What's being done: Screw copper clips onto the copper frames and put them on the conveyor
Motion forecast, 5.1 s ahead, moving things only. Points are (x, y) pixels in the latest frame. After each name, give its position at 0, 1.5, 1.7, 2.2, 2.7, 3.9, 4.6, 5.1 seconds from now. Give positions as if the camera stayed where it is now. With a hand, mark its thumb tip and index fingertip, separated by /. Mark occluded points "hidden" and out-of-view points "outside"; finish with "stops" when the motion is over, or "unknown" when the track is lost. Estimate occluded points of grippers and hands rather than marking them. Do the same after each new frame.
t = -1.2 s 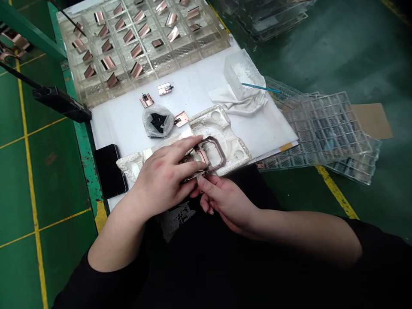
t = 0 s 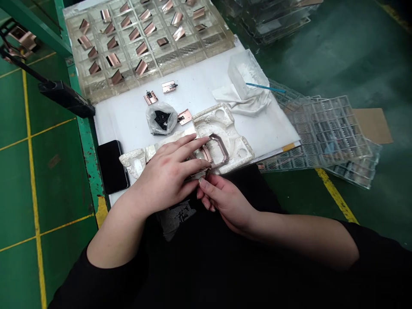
left hand: (198, 177)/(209, 166) (196, 176)/(209, 166) (197, 175)/(209, 166) (197, 176)/(208, 166) (201, 174)/(208, 166) (201, 175)/(212, 167) (205, 195)/(212, 167) (208, 187)/(211, 165)
right hand: (198, 179)/(200, 190) (197, 178)/(200, 194) (199, 177)/(200, 194) (200, 176)/(201, 191) (201, 175)/(200, 190) (201, 174)/(203, 193) (199, 174)/(199, 192) (207, 186)/(208, 195)

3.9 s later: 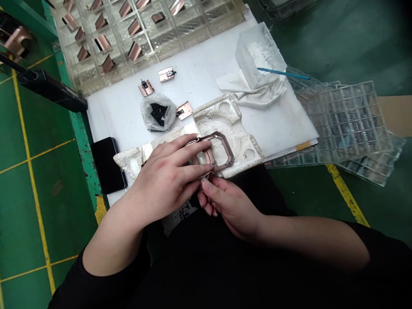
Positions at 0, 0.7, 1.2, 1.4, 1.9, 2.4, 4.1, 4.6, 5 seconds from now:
copper car-body frame: (209, 154) (207, 157) (203, 160) (203, 163) (185, 176) (178, 172) (178, 172) (191, 165) (186, 160)
left hand: (201, 178)/(214, 169) (205, 199)/(214, 169) (209, 191)/(213, 167) (209, 177)/(212, 169) (194, 163)/(193, 151) (161, 118)/(162, 118) (219, 233)/(225, 187) (217, 189)/(203, 164) (213, 176)/(202, 180)
right hand: (201, 179)/(203, 198) (199, 179)/(200, 197) (208, 191)/(209, 198) (226, 192)/(225, 197) unknown

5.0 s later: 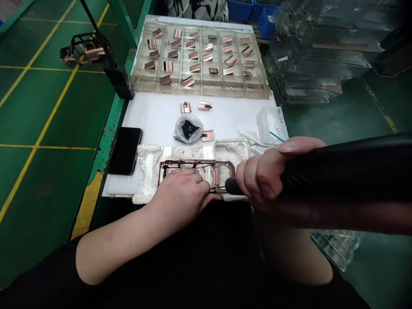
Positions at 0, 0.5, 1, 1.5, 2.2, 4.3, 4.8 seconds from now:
copper car-body frame: (198, 173) (201, 172) (200, 172) (199, 172) (210, 175) (191, 169) (191, 169)
black electric screwdriver: (356, 177) (246, 170) (194, 178) (170, 180) hidden hidden hidden
left hand: (215, 194)/(202, 195) (216, 194)/(204, 197) (216, 196)/(209, 200) (211, 200)/(209, 203) (221, 197)/(204, 190) (227, 205)/(233, 205) (224, 203)/(227, 204)

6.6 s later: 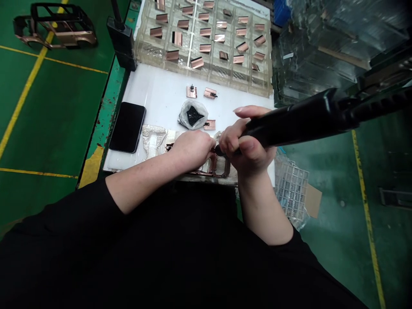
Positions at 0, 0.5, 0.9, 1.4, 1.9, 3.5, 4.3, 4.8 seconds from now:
copper car-body frame: (207, 167) (207, 167) (208, 166) (215, 164) (230, 149) (186, 162) hidden hidden
copper car-body frame: (55, 28) (55, 28) (55, 28) (55, 28) (55, 28) (55, 28) (55, 28) (20, 14)
black electric screwdriver: (290, 123) (320, 80) (354, 33) outside hidden hidden hidden hidden
left hand: (213, 152)/(207, 153) (213, 151)/(208, 151) (213, 151)/(206, 152) (207, 168)/(197, 164) (216, 160)/(208, 155) (168, 181)/(197, 153) (22, 150)/outside unknown

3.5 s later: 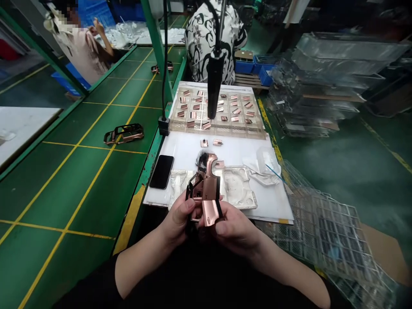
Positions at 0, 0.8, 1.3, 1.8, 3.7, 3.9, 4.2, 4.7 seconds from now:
copper car-body frame: (205, 191) (65, 185) (79, 217) (79, 217) (79, 217) (79, 217) (79, 217) hidden
copper car-body frame: (124, 134) (124, 134) (124, 135) (124, 137) (228, 190) (228, 191) (226, 193) hidden
thin blue brush: (274, 173) (274, 173) (274, 173) (275, 169) (285, 193) (282, 193) (291, 199) (307, 211)
left hand: (196, 201)/(211, 186) (103, 189)/(77, 186) unknown
right hand: (216, 228)/(199, 223) (205, 209)/(201, 205) (291, 190)/(279, 186) (279, 175)/(279, 169) (330, 215)/(343, 213) (321, 215)/(331, 211) unknown

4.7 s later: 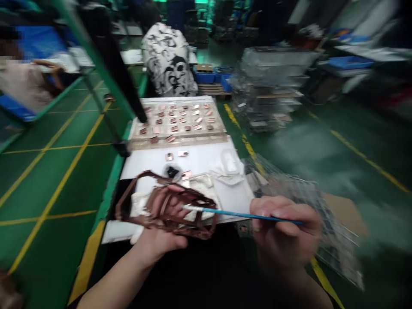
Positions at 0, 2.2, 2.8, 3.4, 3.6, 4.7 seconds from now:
copper car-body frame: hidden (169, 202) (169, 202) (169, 202) (169, 202) (179, 204)
small copper clip: hidden hidden (223, 209) (190, 194) (191, 193) (189, 187)
thin blue brush: (238, 215) (238, 170) stops
right hand: (276, 224)/(274, 216) (258, 203)/(261, 205) (250, 188)/(237, 179) (194, 195)/(190, 188) (195, 193)/(196, 199) (203, 194)/(197, 187)

